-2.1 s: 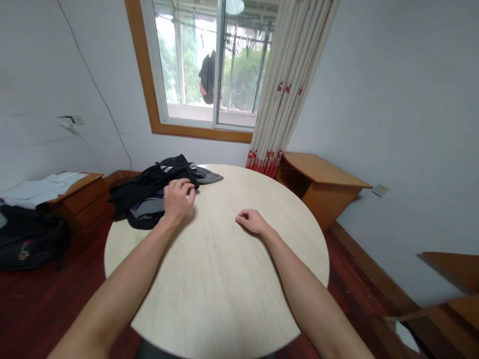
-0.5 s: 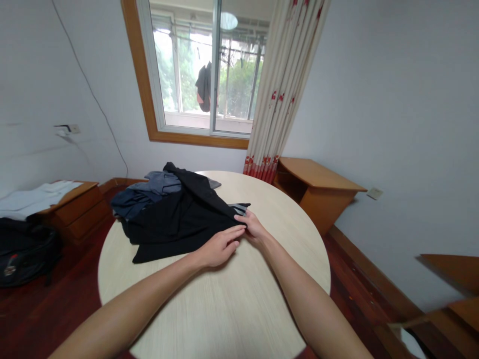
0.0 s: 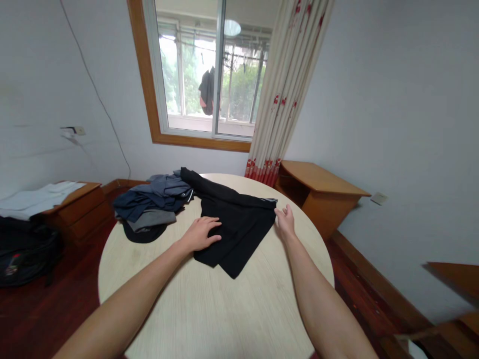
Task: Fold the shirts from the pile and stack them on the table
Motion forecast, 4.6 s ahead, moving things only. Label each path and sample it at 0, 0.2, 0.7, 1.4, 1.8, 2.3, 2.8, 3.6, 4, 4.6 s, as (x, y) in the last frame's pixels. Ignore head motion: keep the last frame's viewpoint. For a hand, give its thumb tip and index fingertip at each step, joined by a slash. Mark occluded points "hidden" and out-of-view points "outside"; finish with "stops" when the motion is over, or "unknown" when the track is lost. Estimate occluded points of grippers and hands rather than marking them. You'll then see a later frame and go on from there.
black polo shirt with striped cuffs: (231, 218) (230, 218) (230, 216) (231, 213) (232, 213) (231, 212) (230, 207) (232, 207) (225, 240) (228, 242)
left hand: (220, 235)/(223, 224) (220, 239)/(223, 228) (221, 235)/(225, 225) (220, 228)/(217, 230) (218, 238)/(216, 239) (219, 237)/(217, 239) (205, 225)/(214, 216) (203, 218)/(191, 220) (182, 209)/(188, 220) (209, 229)/(209, 219)

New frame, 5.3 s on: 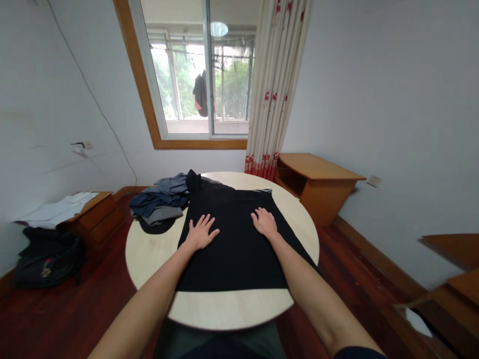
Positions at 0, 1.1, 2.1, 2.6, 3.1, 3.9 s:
black polo shirt with striped cuffs: (234, 236) (237, 253) (236, 256) (236, 251) (239, 251) (240, 244)
left hand: (218, 230)/(215, 219) (219, 281)/(218, 263) (200, 226)/(195, 217) (208, 200)/(207, 199) (208, 204)/(208, 201) (204, 195)/(207, 197)
right hand: (253, 214)/(255, 210) (258, 226)/(263, 219) (269, 218)/(275, 211) (259, 199)/(256, 197) (261, 196)/(259, 194) (285, 185)/(285, 183)

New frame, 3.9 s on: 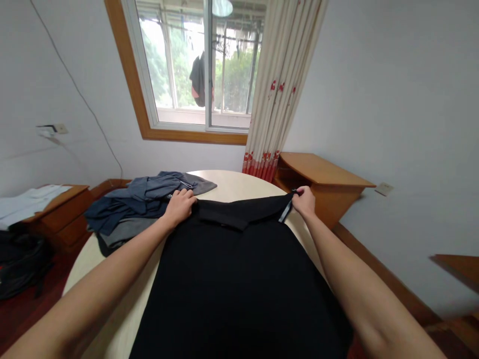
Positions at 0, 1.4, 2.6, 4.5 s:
left hand: (191, 203)/(195, 204) (201, 230)/(199, 219) (223, 225)/(217, 213) (180, 187)/(173, 190)
right hand: (296, 194)/(295, 191) (272, 226)/(272, 220) (242, 224)/(245, 213) (259, 214)/(261, 208)

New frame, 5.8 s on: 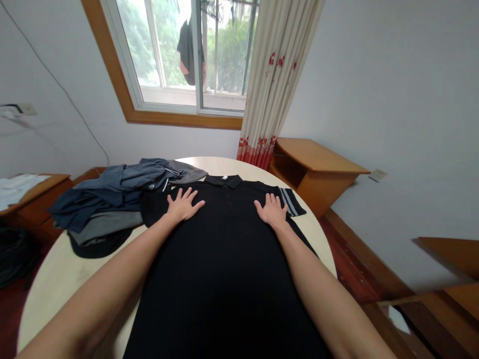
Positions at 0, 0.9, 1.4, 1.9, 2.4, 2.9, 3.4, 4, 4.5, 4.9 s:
black polo shirt with striped cuffs: (227, 254) (223, 246) (223, 242) (222, 238) (224, 239) (228, 251) (228, 251) (225, 254) (226, 251) (226, 250)
left hand: (205, 200)/(198, 191) (218, 190)/(212, 183) (210, 183)/(205, 176) (209, 180)/(205, 173) (214, 182)/(212, 175) (201, 212)/(199, 201) (209, 242)/(209, 225) (161, 190)/(153, 188) (165, 178)/(160, 180) (193, 174)/(191, 182)
right hand: (256, 200)/(267, 194) (236, 187)/(242, 181) (241, 182)/(248, 176) (238, 178)/(246, 173) (233, 179)/(239, 171) (252, 198)/(257, 192) (253, 217)/(255, 208) (245, 205)/(247, 202) (242, 210)/(242, 208) (242, 211)/(242, 207)

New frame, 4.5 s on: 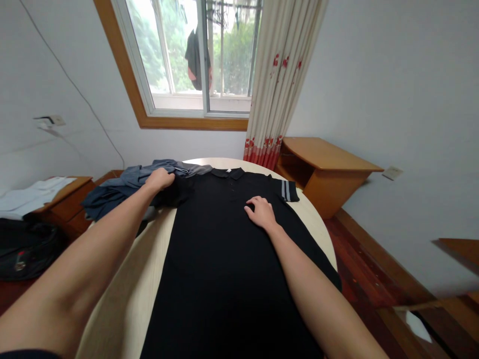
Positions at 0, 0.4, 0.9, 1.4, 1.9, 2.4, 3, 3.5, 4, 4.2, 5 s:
left hand: (174, 177)/(170, 180) (200, 174)/(197, 181) (203, 185)/(198, 180) (206, 186)/(201, 180) (216, 205)/(217, 194) (211, 234)/(214, 219) (217, 315)/(238, 295) (219, 280)/(231, 256) (199, 191)/(198, 187) (200, 192)/(198, 185) (184, 184)/(193, 182)
right hand: (245, 207)/(246, 204) (245, 207)/(246, 204) (246, 207)/(245, 204) (247, 209)/(246, 204) (248, 211)/(247, 206) (248, 214)/(248, 208) (249, 215)/(249, 209) (253, 207)/(255, 203) (285, 192)/(291, 191) (287, 193)/(290, 193) (248, 192)/(252, 190)

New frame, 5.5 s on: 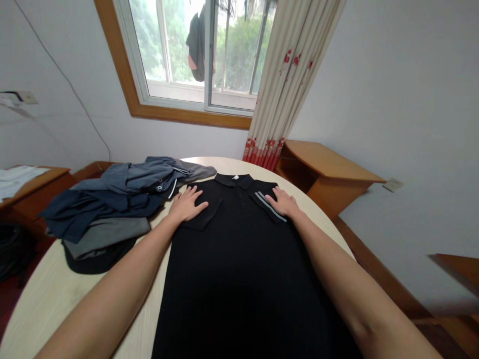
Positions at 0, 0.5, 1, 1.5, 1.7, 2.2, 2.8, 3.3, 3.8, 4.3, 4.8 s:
black polo shirt with striped cuffs: (239, 253) (241, 256) (241, 256) (241, 256) (241, 256) (241, 256) (249, 266) (252, 274) (252, 271) (272, 281) (285, 301)
left hand: (207, 202)/(202, 191) (207, 197)/(204, 190) (216, 189)/(212, 181) (225, 225)/(224, 213) (223, 250)/(224, 232) (197, 276)/(196, 252) (160, 264)/(171, 259) (171, 236)/(176, 227) (206, 197)/(200, 192) (240, 194)/(239, 192) (239, 216)/(232, 202)
right hand: (266, 196)/(272, 189) (262, 195)/(265, 189) (267, 190)/(271, 185) (257, 216)/(257, 206) (252, 236)/(251, 220) (251, 275)/(248, 253) outside outside outside outside (259, 263)/(259, 244)

